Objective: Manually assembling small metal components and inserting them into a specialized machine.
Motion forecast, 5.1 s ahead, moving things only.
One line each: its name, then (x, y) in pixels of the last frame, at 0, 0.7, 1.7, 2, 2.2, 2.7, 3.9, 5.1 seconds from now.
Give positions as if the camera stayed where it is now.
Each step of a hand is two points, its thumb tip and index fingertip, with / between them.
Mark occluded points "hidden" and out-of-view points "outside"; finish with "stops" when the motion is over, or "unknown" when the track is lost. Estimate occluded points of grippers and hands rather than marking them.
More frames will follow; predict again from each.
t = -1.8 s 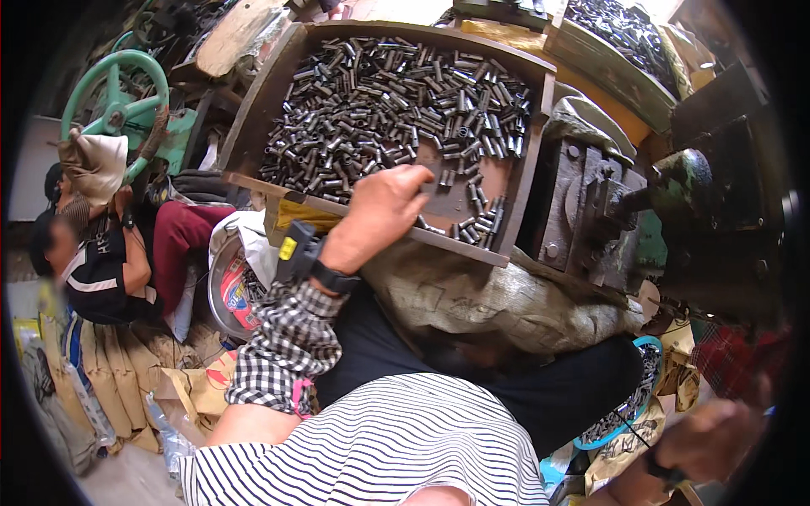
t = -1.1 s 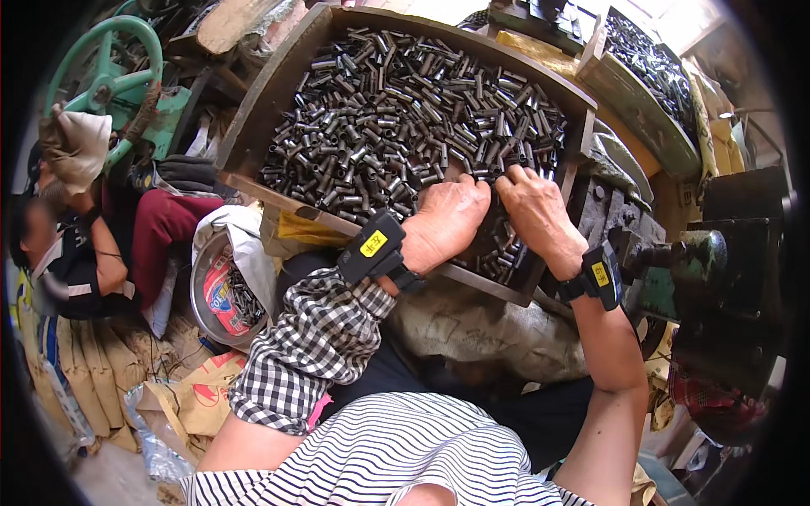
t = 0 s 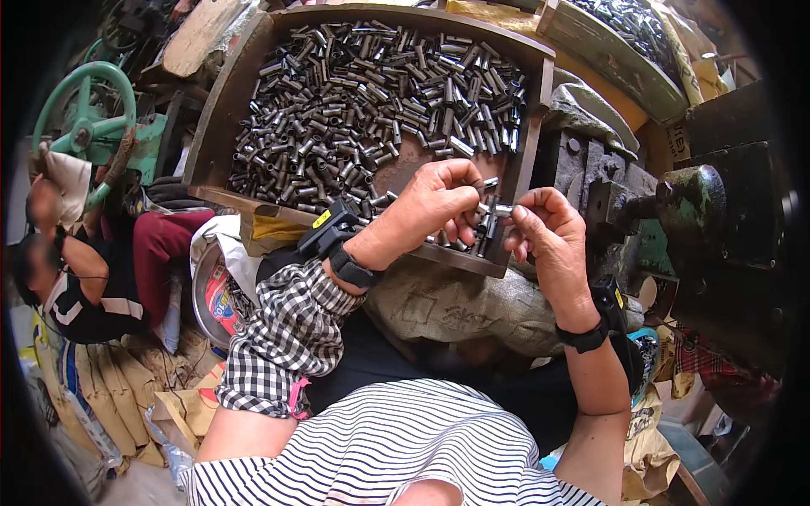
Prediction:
small steel tube: (489, 183) (496, 207) (431, 164) (441, 171) (447, 176) (461, 188) (467, 180) (436, 162)
small steel tube: hidden hidden hidden hidden hidden hidden (487, 197) (448, 165)
left hand: (474, 197)/(484, 195) (487, 197)/(495, 199) (440, 179)/(446, 167) (445, 197)/(435, 185) (446, 195)/(438, 182) (473, 199)/(467, 190) (480, 188)/(482, 191) (445, 173)/(452, 155)
right hand: (519, 210)/(520, 207) (522, 213)/(524, 206) (492, 185)/(489, 172) (491, 182)/(488, 174) (490, 180)/(487, 173) (510, 210)/(508, 187) (521, 201)/(518, 198) (482, 160)/(485, 159)

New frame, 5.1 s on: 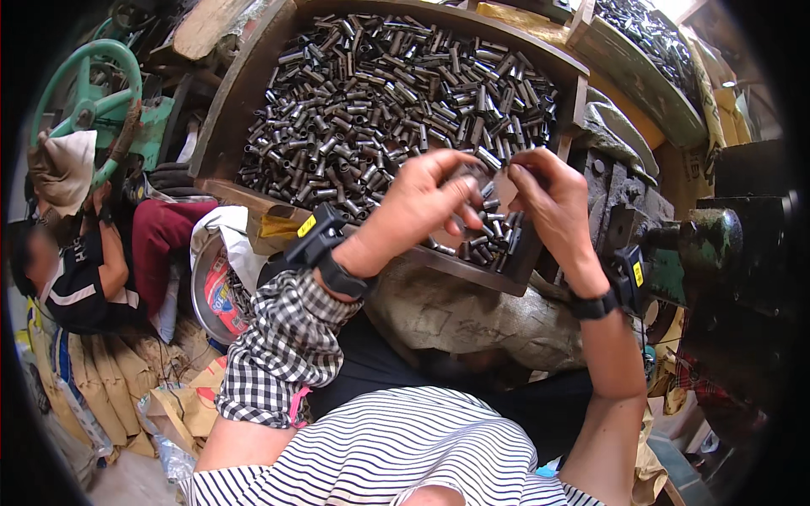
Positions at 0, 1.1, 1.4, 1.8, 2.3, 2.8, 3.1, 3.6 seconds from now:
small steel tube: (466, 173) hidden hidden (490, 203) (486, 189) (488, 191) (499, 207) (463, 161)
small steel tube: (478, 177) hidden hidden (503, 207) (503, 193) (503, 195) (514, 213) (497, 177)
small steel tube: hidden hidden hidden hidden (519, 213) (520, 215) (529, 228) (503, 196)
short steel sleeve: hidden (519, 229) (521, 226) (537, 225) (537, 217) (534, 219) hidden hidden
left hand: (476, 186)/(482, 167) (474, 212)/(471, 203) (479, 205)/(472, 198) (515, 220)/(509, 209) (512, 208)/(513, 202) (513, 208)/(511, 207) (526, 226)/(523, 217) (482, 171)/(479, 167)
right hand: (512, 175)/(514, 173) (518, 239)/(528, 230) (519, 239)/(527, 228) (538, 229)/(538, 216) (556, 217)/(553, 214) (552, 219)/(549, 216) (547, 226)/(544, 223) (610, 334)/(624, 311)

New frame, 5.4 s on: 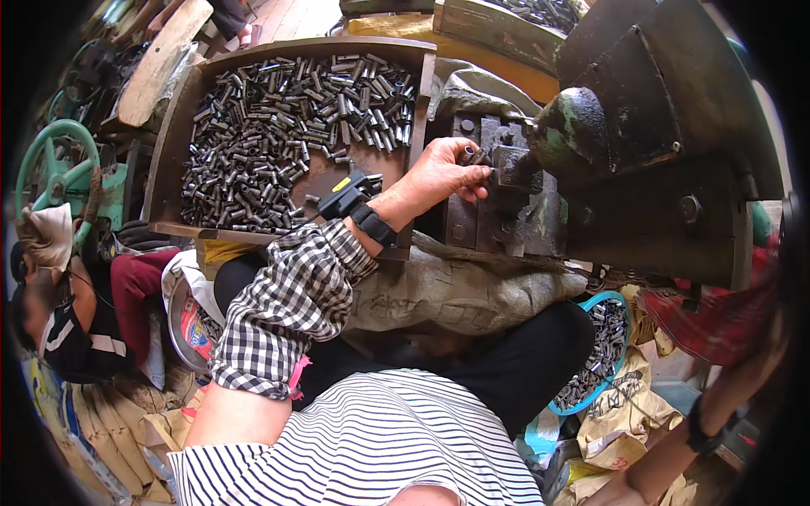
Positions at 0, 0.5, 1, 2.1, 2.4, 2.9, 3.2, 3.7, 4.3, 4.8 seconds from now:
press handwheel wrapped in red plaid cloth: (715, 316) (727, 329) hidden hidden (713, 336) (681, 314) stops
small steel tube: (468, 156) (454, 160) (473, 163) (485, 171) hidden hidden hidden hidden hidden hidden
small steel tube: (478, 157) (464, 164) (488, 172) hidden hidden hidden hidden hidden hidden hidden
left hand: (490, 170)/(487, 168) (469, 175)/(469, 166) (484, 175)/(489, 167) (482, 172)/(487, 166) (493, 172)/(492, 165) (331, 199)/(329, 186) (353, 220)/(348, 208) (368, 225)/(363, 211) (368, 212)/(365, 208) (369, 198)/(361, 191)
right hand: (774, 316)/(774, 297) (751, 339)/(777, 320) unknown

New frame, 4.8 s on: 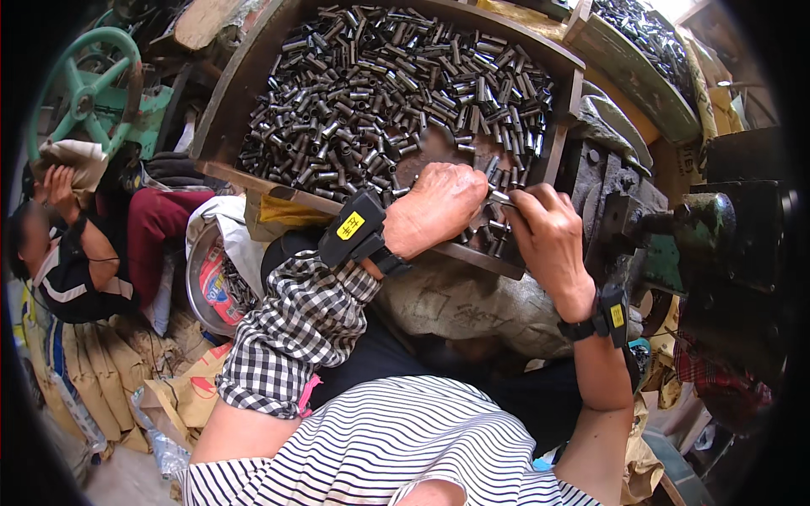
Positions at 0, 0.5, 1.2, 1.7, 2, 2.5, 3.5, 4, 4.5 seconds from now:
small steel tube: hidden (508, 196) (521, 202) (528, 209) (517, 235) (514, 215) (506, 176) (504, 173) (512, 207)
short steel sleeve: (501, 197) (532, 205) (532, 208) (537, 214) hidden hidden hidden hidden hidden
small steel tube: hidden hidden hidden hidden hidden hidden (511, 197) (514, 196) (528, 222)
left hand: (478, 198)/(472, 187) (510, 197)/(511, 192) (517, 201)/(522, 196) (523, 212)/(526, 202) (522, 244)/(523, 225) (482, 221)/(489, 206) (504, 183)/(512, 187) (507, 180)/(511, 184) (523, 222)/(525, 219)
right hand: (513, 212)/(518, 205) (545, 211)/(540, 203) (549, 201)/(538, 209) (552, 202)/(543, 217) (534, 218)/(529, 234) (519, 213)/(523, 199) (538, 215)/(536, 207) (542, 208)/(533, 205) (542, 209)/(542, 208)

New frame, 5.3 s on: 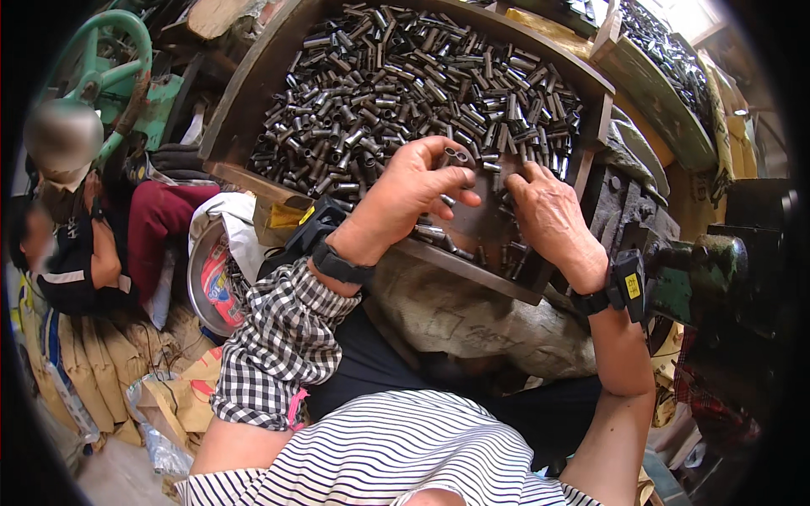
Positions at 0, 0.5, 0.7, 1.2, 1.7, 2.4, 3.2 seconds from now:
small steel tube: (449, 154) (479, 171) (491, 178) (518, 195) (519, 200) (520, 216) (471, 196)
small steel tube: (462, 158) (490, 177) (501, 184) (528, 204) (531, 206) (537, 225) (482, 200)
small steel tube: hidden hidden (521, 216) (530, 230) (539, 227) (549, 248) (503, 219)
short steel sleeve: hidden (532, 218) (541, 241) (547, 241) (552, 239) hidden hidden
left hand: (471, 172)/(473, 161) (494, 234)/(502, 227) (495, 242)/(499, 230) (527, 216)/(533, 214) (530, 218)/(538, 215) (544, 243)/(537, 243) (491, 214)/(490, 207)
right hand: (527, 199)/(521, 190) (542, 231)/(551, 218) (544, 250)/(549, 244) (560, 241)/(551, 240) (569, 238)/(563, 237) (570, 243)/(570, 241) (687, 464)/(701, 455)

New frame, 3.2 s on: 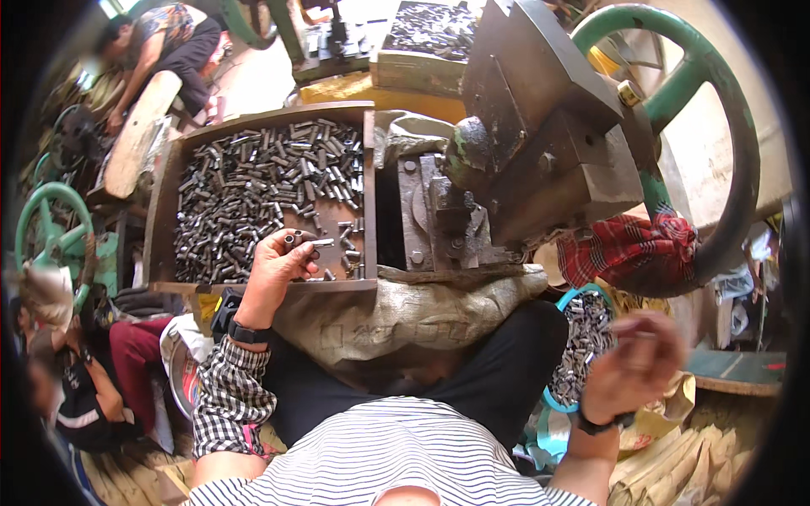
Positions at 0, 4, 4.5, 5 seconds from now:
press handwheel wrapped in red plaid cloth: (639, 247) (688, 273) (666, 272) (605, 260)
small steel tube: (290, 239) (433, 199) hidden hidden
left hand: (307, 243)/(309, 240) (429, 196)/(434, 193) (389, 207)/(385, 194) (320, 268)/(319, 258)
right hand: (630, 333)/(644, 313) (745, 274)/(753, 249) (727, 270)/(726, 238) (438, 299)/(433, 284)

